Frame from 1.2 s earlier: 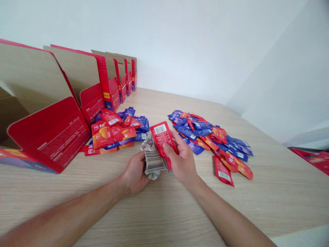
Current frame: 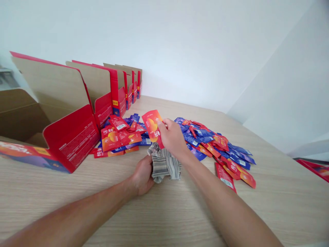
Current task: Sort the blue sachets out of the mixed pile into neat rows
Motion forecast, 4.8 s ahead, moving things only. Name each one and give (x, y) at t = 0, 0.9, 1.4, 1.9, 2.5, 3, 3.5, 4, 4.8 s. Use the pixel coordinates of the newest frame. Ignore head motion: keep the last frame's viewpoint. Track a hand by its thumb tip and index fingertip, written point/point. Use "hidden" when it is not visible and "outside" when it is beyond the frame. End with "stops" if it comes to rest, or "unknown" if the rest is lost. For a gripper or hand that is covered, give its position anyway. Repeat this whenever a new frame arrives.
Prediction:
striped grey cloth: (164, 163) (160, 169) (166, 162) (167, 162) (155, 163) (157, 163) (160, 163) (154, 162) (165, 160)
red and orange sachet: (153, 127) (109, 131) stops
red and orange sachet: (246, 177) (246, 177) hidden hidden (156, 153) (158, 157) (170, 153) (155, 158) (155, 125)
left hand: (159, 154)/(167, 151) (160, 156)/(166, 151) (161, 155)/(169, 152) (163, 155)/(169, 152) (157, 156)/(163, 152) (159, 154)/(164, 152) (161, 153)/(168, 152) (153, 154)/(159, 152) (161, 150)/(165, 151)
right hand: (158, 123)/(159, 131) (133, 131)/(132, 124) (217, 162)/(225, 160) unknown

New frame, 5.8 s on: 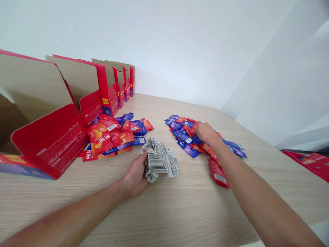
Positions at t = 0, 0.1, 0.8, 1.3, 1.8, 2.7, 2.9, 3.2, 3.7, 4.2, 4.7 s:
striped grey cloth: (161, 160) (160, 159) (149, 158) (150, 156) (147, 160) (160, 160) (158, 159) (160, 160) (162, 160) (162, 160) (148, 159)
blue sachet: hidden (194, 122) (160, 140) (165, 148) (153, 151) (147, 117) (140, 118) stops
blue sachet: hidden hidden (198, 138) (198, 138) (198, 138) (198, 138) (198, 138) (198, 138) (199, 139) (195, 131) (156, 147)
left hand: (152, 151)/(161, 150) (150, 150)/(159, 149) (147, 150)/(155, 147) (146, 149)/(155, 145) (147, 153)/(156, 148) (151, 150)/(159, 149) (151, 150)/(158, 147) (152, 149)/(159, 148) (153, 151)/(161, 151) (154, 150)/(162, 150) (149, 151)/(156, 147)
right hand: (195, 126)/(197, 126) (193, 125)/(192, 120) (148, 160)/(154, 137) (169, 152)/(161, 140) (145, 168)/(150, 141) (148, 117)/(149, 116) (140, 119)/(140, 120) (155, 121)/(154, 121) (195, 144)/(194, 136) (203, 118)/(199, 126) (154, 148)/(159, 132)

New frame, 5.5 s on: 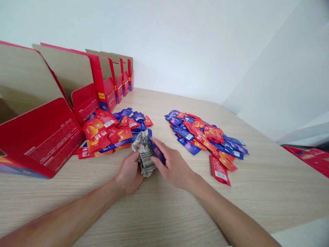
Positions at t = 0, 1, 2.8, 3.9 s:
striped grey cloth: (144, 153) (141, 149) (159, 152) (161, 153)
blue sachet: (157, 150) (149, 153) (142, 114) (142, 114)
pile of red and blue sachets: (204, 136) (204, 136) (195, 134) (199, 134)
left hand: (146, 150)/(151, 141) (145, 150)/(149, 142) (153, 145)/(158, 150) (156, 145)/(164, 152)
right hand: (153, 158)/(149, 137) (141, 169)/(144, 142) (180, 110)/(188, 113) (165, 119)/(171, 113)

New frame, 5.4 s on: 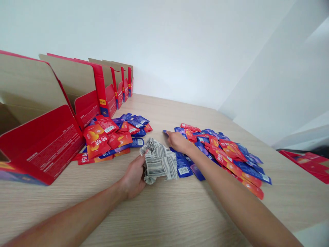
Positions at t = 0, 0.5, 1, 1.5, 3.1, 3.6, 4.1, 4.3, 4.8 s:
striped grey cloth: (159, 161) (149, 159) (145, 154) (147, 164) (157, 160) (156, 159) (155, 159) (149, 165) (147, 159)
blue sachet: (168, 135) (155, 139) (149, 144) (153, 152) (139, 121) stops
blue sachet: (182, 165) (182, 165) (182, 165) (182, 165) (182, 165) (178, 160) (180, 144) (156, 152) (154, 152)
left hand: (153, 152)/(159, 151) (152, 154)/(156, 146) (149, 154)/(152, 147) (151, 156)/(156, 147) (151, 152)/(158, 149) (152, 153)/(156, 146) (151, 154)/(156, 148) (152, 154)/(155, 146) (151, 158)/(151, 148)
right hand: (170, 139)/(166, 136) (146, 161)/(151, 138) (142, 174)/(149, 143) (154, 154)/(150, 140) unknown

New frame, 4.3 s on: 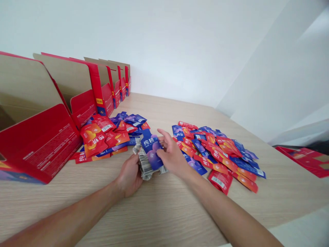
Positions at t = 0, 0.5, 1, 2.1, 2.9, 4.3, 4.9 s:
striped grey cloth: (145, 162) (144, 156) (141, 153) (152, 159) (158, 162) (141, 160) (146, 162)
blue sachet: (153, 150) (151, 149) (146, 151) (168, 148) (149, 134) stops
red and orange sachet: (186, 149) (186, 149) (186, 149) (186, 149) (186, 149) (141, 145) (156, 150)
left hand: (148, 151)/(152, 144) (148, 155)/(148, 146) (143, 151)/(146, 144) (148, 152)/(153, 147) (153, 155)/(155, 152) (143, 152)/(148, 147) (149, 153)/(155, 147)
right hand: (158, 149)/(156, 129) (143, 162)/(150, 136) (143, 172)/(148, 146) (169, 148)/(167, 148) (176, 137)/(177, 135) (139, 167)/(140, 143) (159, 144)/(159, 130)

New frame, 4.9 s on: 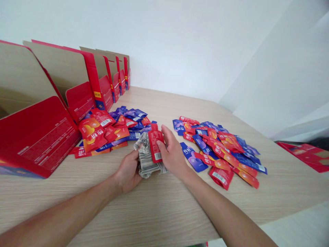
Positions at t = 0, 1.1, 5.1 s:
striped grey cloth: (147, 157) (161, 162) (163, 163)
red and orange sachet: (156, 145) (169, 127) (149, 126)
left hand: (149, 148)/(156, 142) (155, 152)/(160, 153) (162, 155)/(161, 151)
right hand: (159, 139)/(160, 124) (171, 124)/(170, 119) unknown

